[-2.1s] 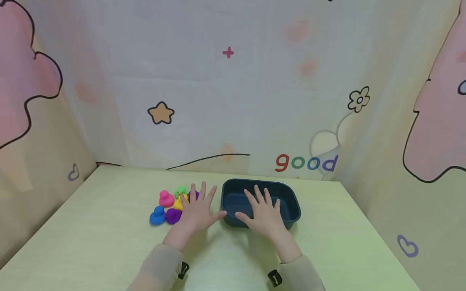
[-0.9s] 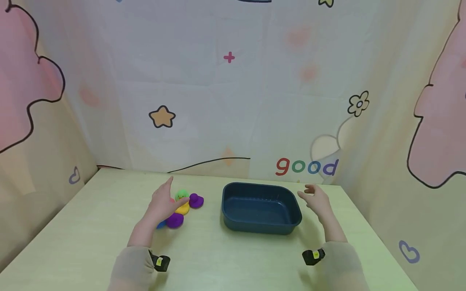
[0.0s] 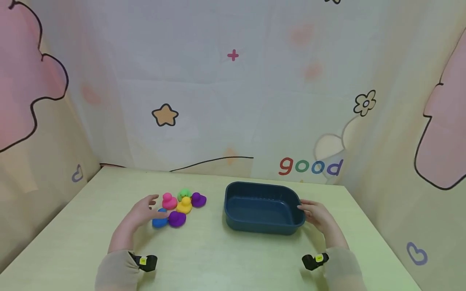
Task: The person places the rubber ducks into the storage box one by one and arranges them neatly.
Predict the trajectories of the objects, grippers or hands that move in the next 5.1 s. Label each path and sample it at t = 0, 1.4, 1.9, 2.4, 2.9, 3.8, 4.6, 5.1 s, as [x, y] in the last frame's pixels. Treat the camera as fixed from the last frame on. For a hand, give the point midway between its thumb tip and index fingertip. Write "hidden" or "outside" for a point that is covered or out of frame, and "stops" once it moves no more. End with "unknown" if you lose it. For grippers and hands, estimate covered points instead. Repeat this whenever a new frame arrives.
dark blue storage box: [264, 208] [247, 217] stops
blue rubber duck: [160, 218] [160, 218] [161, 218] [160, 217] [148, 213] [149, 208] [152, 219] [154, 219]
left hand: [172, 200] [172, 210] [172, 211] [171, 210] [159, 204] [158, 200] [163, 210] [165, 210]
right hand: [296, 199] [282, 208] stops

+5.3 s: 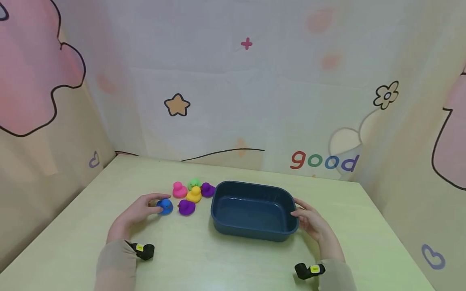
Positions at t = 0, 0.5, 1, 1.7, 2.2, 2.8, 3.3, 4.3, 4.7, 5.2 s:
blue rubber duck: [165, 207] [165, 207] [165, 205] [166, 194] [164, 185] [187, 183] [228, 179] [277, 199] [281, 206] [280, 210]
left hand: [175, 198] [178, 202] [177, 203] [177, 190] [174, 182] [196, 179] [233, 176] [281, 197] [283, 205] [281, 208]

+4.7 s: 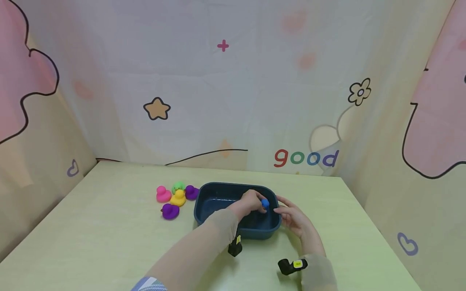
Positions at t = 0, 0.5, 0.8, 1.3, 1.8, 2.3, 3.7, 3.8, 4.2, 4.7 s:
left hand: [267, 203] [265, 206] [263, 206] [244, 187] [184, 174] [168, 181] [166, 184] [166, 185] [164, 189] [163, 189]

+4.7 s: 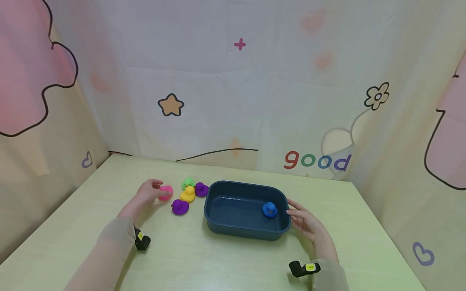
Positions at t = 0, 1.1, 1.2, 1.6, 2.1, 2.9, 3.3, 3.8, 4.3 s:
pink rubber duck: [166, 193] [165, 192] [165, 192] [165, 192] [163, 183] [182, 170] [211, 171] [246, 187] [256, 197]
left hand: [173, 185] [173, 189] [173, 189] [173, 189] [172, 180] [190, 167] [215, 169] [250, 184] [259, 195]

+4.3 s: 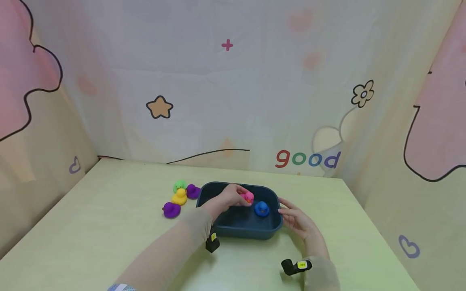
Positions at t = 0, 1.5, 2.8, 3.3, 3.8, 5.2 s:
pink rubber duck: [248, 197] [248, 208] stops
purple rubber duck: [171, 210] [171, 210] [171, 210] [171, 210] [172, 209] [160, 196]
left hand: [251, 195] [250, 204] [182, 187] [181, 199] [180, 204] [170, 194]

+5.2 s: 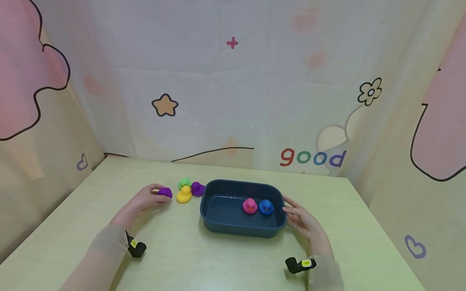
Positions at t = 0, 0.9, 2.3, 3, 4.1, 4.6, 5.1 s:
purple rubber duck: [165, 193] [165, 189] [231, 189] [234, 198] [235, 204] stops
left hand: [175, 192] [176, 186] [237, 187] [240, 198] [239, 198] [215, 172] [187, 171]

